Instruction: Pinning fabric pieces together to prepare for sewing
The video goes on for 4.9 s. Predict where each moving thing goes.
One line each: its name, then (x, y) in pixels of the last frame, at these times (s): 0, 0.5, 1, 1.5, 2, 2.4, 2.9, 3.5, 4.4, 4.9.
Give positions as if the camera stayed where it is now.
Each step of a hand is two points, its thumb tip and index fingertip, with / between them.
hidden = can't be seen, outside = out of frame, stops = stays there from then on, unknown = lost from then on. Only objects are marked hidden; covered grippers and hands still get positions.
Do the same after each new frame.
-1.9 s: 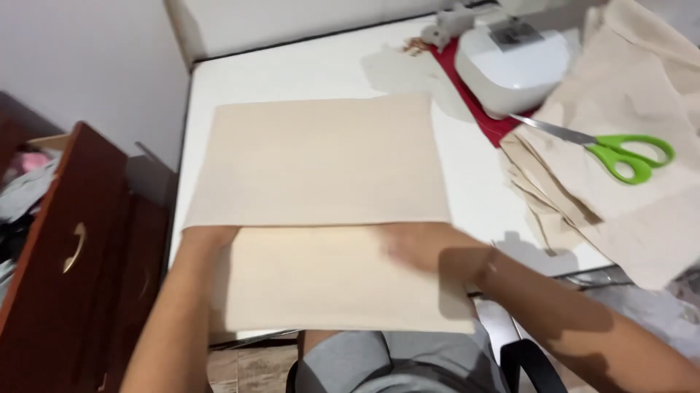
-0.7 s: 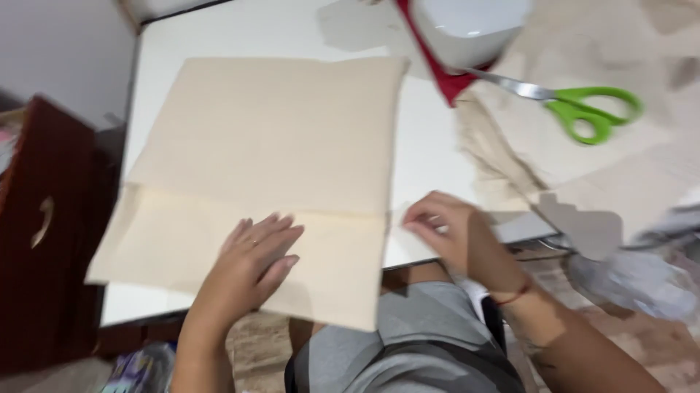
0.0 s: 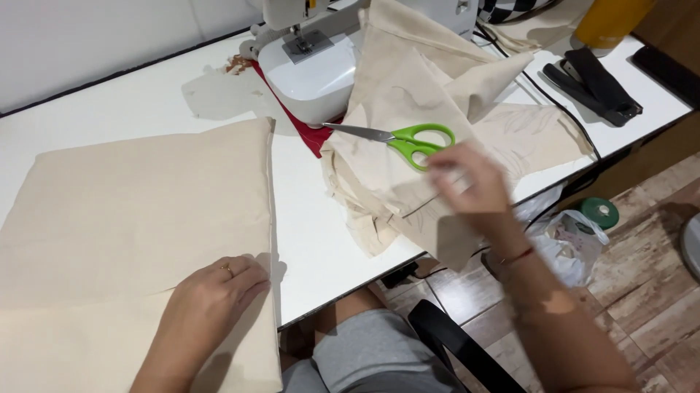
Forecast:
folded cream fabric cover: (137, 267) (140, 257) (131, 264) (130, 268) (127, 267) (137, 266) (150, 262) (151, 261) (147, 264) (143, 268)
pile of cream fabric scraps: (432, 126) (430, 129) (419, 120) (491, 73) (443, 122) (359, 188) stops
green-handled scissors: (396, 139) (396, 139) (391, 136) (418, 139) (447, 141) (447, 141) (447, 141) (447, 141) (447, 141) hidden
blue thread snips: hidden hidden hidden (347, 134) (347, 134) (348, 131) (333, 121) (288, 259) (295, 233) (303, 217)
left hand: (262, 282)/(259, 283) (274, 278)/(270, 278) (265, 286)/(266, 285) (266, 284)/(265, 285) (263, 282)/(262, 282) (258, 281)/(257, 279) (253, 271)/(254, 273) (248, 267)/(250, 270) (226, 262)/(231, 262) outside
right hand: (425, 177)/(423, 165) (489, 154)/(497, 134) (373, 222)/(377, 157) (551, 51)/(539, 33) (459, 222)/(436, 162) (365, 134)/(367, 131) (340, 123)/(338, 125) (292, 273)/(304, 262) (289, 244)/(295, 243) (306, 224)/(305, 216)

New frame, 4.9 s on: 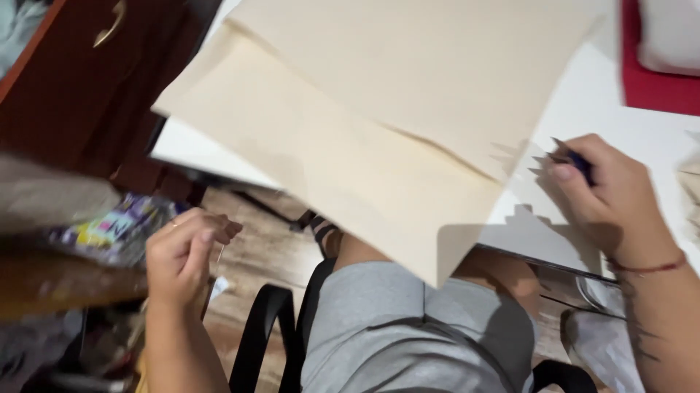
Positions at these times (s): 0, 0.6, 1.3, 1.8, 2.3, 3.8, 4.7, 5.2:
folded cream fabric cover: (383, 87) (383, 87) (383, 87) (383, 87) (383, 87) (378, 102) (392, 106) (405, 92)
blue thread snips: (571, 160) (478, 202) (402, 210) (353, 247) (347, 249) (464, 212) (614, 170) (635, 174)
left hand: (215, 223)/(231, 243) (366, 250)/(366, 241) (344, 256)/(336, 236) (340, 253)/(342, 258) (335, 267)/(342, 274) (395, 278)/(398, 278) (223, 164)/(233, 157) (238, 128)/(248, 77)
right hand: (561, 169)/(557, 159) (475, 218)/(475, 184) (390, 233)/(387, 204) (356, 249)/(356, 237) (370, 242)/(348, 235) (449, 223)/(435, 202) (596, 185)/(602, 148) (641, 177)/(640, 150)

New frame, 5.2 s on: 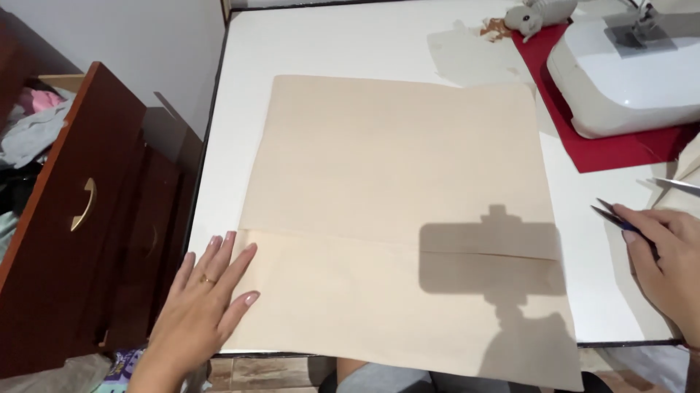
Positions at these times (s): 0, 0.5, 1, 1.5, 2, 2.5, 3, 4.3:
folded cream fabric cover: (402, 213) (403, 217) (404, 185) (413, 194) (421, 199) (414, 204) stops
blue thread snips: (623, 224) (646, 230) stops
left hand: (253, 297)/(252, 246) (286, 295)/(293, 253) (385, 204)/(369, 173) (397, 228)/(385, 198) (420, 245)/(409, 213) (376, 316)/(381, 273) (253, 214)/(263, 200) (318, 204)/(305, 169)
right hand: (634, 233)/(622, 208) (477, 310)/(463, 264) (514, 254)/(477, 237) (519, 260)/(496, 239) (495, 256)/(481, 227) (407, 262)/(404, 246) (301, 240)/(283, 232) (446, 199)/(461, 154)

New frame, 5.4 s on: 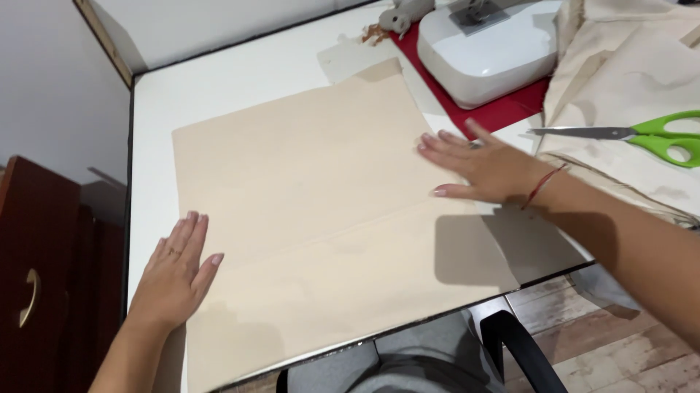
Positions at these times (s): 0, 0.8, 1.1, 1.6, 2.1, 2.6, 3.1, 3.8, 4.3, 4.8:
left hand: (215, 257)/(203, 218) (191, 274)/(194, 223) (191, 272)/(196, 217) (349, 230)/(346, 179) (361, 228)/(356, 178) (362, 226)/(358, 177) (361, 228)/(355, 182) (319, 223)/(315, 193) stops
right hand: (432, 192)/(413, 145) (449, 186)/(418, 149) (452, 184)/(424, 136) unknown

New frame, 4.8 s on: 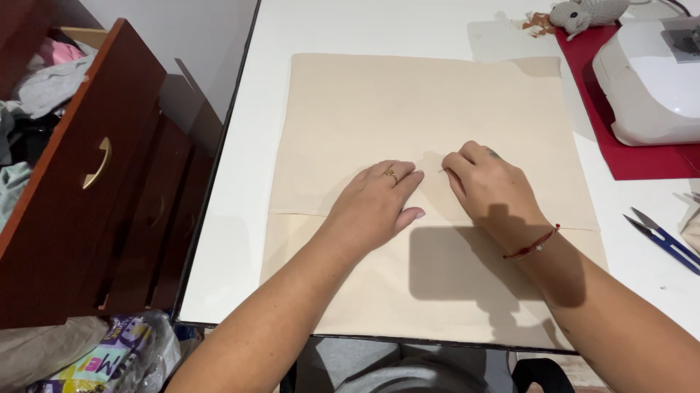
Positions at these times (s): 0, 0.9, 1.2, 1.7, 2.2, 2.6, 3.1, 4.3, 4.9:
sewing pin: hidden hidden hidden hidden (482, 180) (457, 203) (454, 219) (453, 219) (447, 218)
left hand: (418, 212)/(417, 178) (419, 212)/(420, 179) (411, 210)/(408, 170) (382, 206)/(380, 164) (433, 257)/(424, 197) (445, 275)/(440, 225) (446, 274)/(439, 224) (445, 274)/(428, 223) (445, 273)/(432, 225)
right hand: (451, 171)/(452, 172) (446, 172)/(443, 171) (445, 188)/(439, 175) (451, 196)/(440, 175) (494, 184)/(499, 181) (469, 205)/(471, 204) (464, 224)/(472, 230) (464, 226)/(469, 233) (462, 219)/(460, 219)

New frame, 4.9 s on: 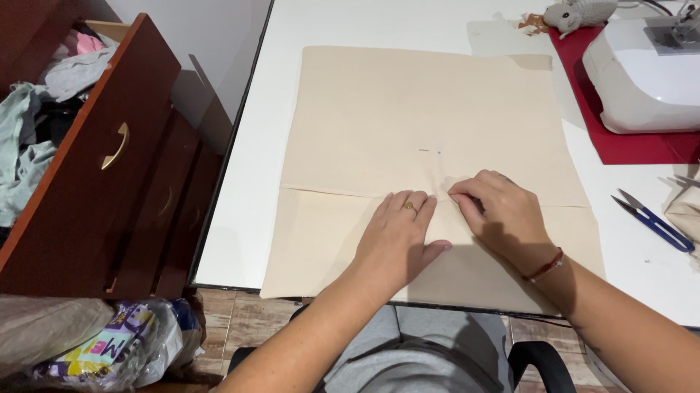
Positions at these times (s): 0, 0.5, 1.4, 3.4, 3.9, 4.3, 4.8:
folded cream fabric cover: (431, 171) (431, 171) (431, 171) (431, 171) (427, 166) (424, 161) (421, 160)
left hand: (442, 244)/(430, 201) (441, 243)/(432, 201) (427, 240)/(422, 203) (297, 169)/(301, 153) (293, 167)/(302, 151) (298, 175)/(313, 148) (308, 166)/(317, 136)
right hand: (457, 194)/(456, 195) (453, 193)/(448, 186) (471, 197)/(463, 179) (579, 41)/(586, 13) (325, 142)/(322, 133) (326, 143)/(324, 136) (327, 143)/(324, 139)

